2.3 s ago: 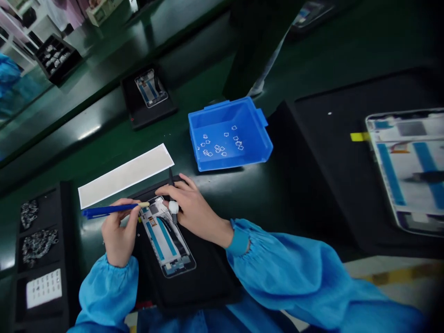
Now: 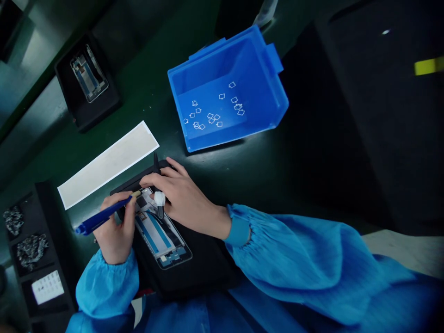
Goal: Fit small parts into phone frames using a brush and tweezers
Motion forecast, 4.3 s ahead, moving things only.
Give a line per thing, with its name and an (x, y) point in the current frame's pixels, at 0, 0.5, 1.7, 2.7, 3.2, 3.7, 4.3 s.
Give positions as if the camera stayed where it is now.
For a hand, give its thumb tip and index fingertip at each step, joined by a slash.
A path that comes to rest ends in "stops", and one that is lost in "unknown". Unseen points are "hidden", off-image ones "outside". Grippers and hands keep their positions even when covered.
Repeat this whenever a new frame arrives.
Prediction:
blue brush with pale tip: (107, 213) (102, 217) (111, 223) (108, 229) (111, 230) (112, 226) (107, 223)

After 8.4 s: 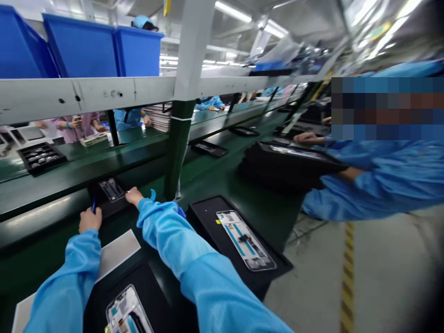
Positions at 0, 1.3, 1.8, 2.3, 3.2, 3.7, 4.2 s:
blue brush with pale tip: (94, 205) (234, 263) outside outside (102, 331) (103, 330) outside
black tweezers with white pad: hidden (313, 265) (191, 295) (152, 280) (146, 290) (146, 293) (150, 285)
black tray with phone frame and red dot: (111, 192) (245, 238) stops
left hand: (102, 207)/(96, 206) (269, 301)/(226, 258) outside outside/(122, 311) outside/(105, 305) outside/(105, 305) outside/(97, 314)
right hand: (124, 189)/(129, 187) (308, 256)/(305, 252) (180, 294)/(166, 291) (130, 288)/(140, 285) (127, 299)/(133, 301) (128, 299)/(133, 302) (131, 293)/(136, 296)

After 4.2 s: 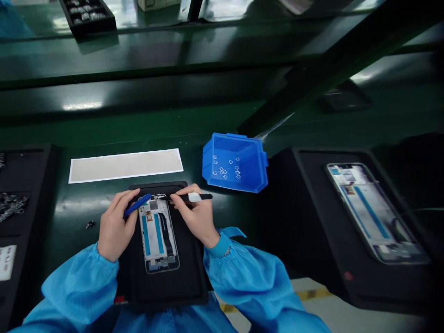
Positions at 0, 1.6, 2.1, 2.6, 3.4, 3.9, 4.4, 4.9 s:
blue brush with pale tip: (137, 204) hidden (332, 225) (148, 273) (84, 223) (81, 227) (85, 216) (97, 233)
black tweezers with white pad: (193, 197) outside outside (253, 290) (132, 244) (106, 232) (125, 213) (139, 215)
black tray with phone frame: (162, 240) hidden outside stops
black tray with phone frame and red dot: (364, 218) (364, 218) (367, 209) (194, 243) (169, 220) stops
small black component: hidden hidden hidden hidden (93, 223) (97, 230) (93, 218) (116, 229)
right hand: (172, 194)/(175, 198) (389, 271)/(392, 256) outside/(436, 223) (238, 269)/(235, 249) (126, 232)/(111, 231) (98, 231)/(82, 231) (110, 223)/(107, 207) (117, 229)/(120, 207)

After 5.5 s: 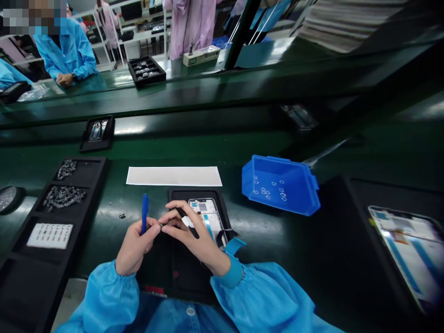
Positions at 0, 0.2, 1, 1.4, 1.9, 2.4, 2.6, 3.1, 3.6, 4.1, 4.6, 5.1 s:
blue brush with pale tip: (144, 215) (118, 213) (123, 221) (125, 245) (133, 256) (134, 255) (135, 261) (127, 221) (146, 198) (182, 187) (190, 198) (190, 197)
black tweezers with white pad: (187, 221) (188, 220) (191, 225) (188, 225) (188, 223) (186, 223) (188, 223) (196, 218) (312, 193) (224, 210) (227, 213) (227, 213)
small black component: (160, 225) (164, 225) (164, 222) (164, 218) (168, 219) (167, 218) (168, 218) (169, 222) hidden hidden hidden hidden
left hand: (161, 222)/(157, 230) (131, 214)/(141, 225) (141, 223)/(143, 220) (148, 229)/(151, 227) (153, 232)/(157, 230) (152, 232)/(156, 231) (154, 234)/(159, 234) (145, 221)/(144, 220) (167, 200)/(157, 200) (200, 195)/(195, 193) (207, 206)/(206, 203) (206, 204)/(204, 202)
right hand: (164, 226)/(166, 208) (166, 226)/(169, 206) (168, 222)/(172, 207) (166, 221)/(171, 208) (170, 219)/(173, 205) (169, 221)/(172, 204) (170, 221)/(171, 204) (178, 218)/(178, 202) (289, 184)/(293, 173) (229, 211)/(212, 193) (228, 214)/(217, 197) (227, 213)/(217, 198)

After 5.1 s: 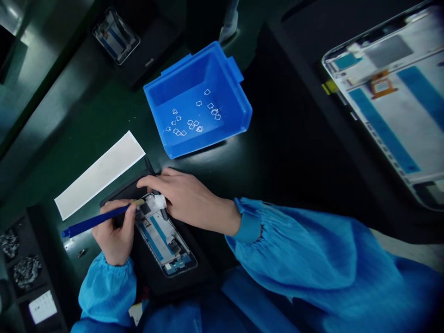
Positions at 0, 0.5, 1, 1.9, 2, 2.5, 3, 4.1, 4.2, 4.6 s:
blue brush with pale tip: (103, 218) (104, 218) (106, 225) (102, 223) (102, 222) (102, 223) (107, 225) (92, 225) (76, 230) (154, 223)
left hand: (133, 203)/(128, 205) (134, 204)/(129, 204) (137, 204)/(133, 205) (134, 205)/(130, 205) (134, 205)/(130, 205) (135, 205)/(131, 204) (139, 203)/(135, 204) (121, 204)/(120, 207) (105, 211)/(107, 211) (136, 220)/(143, 204)

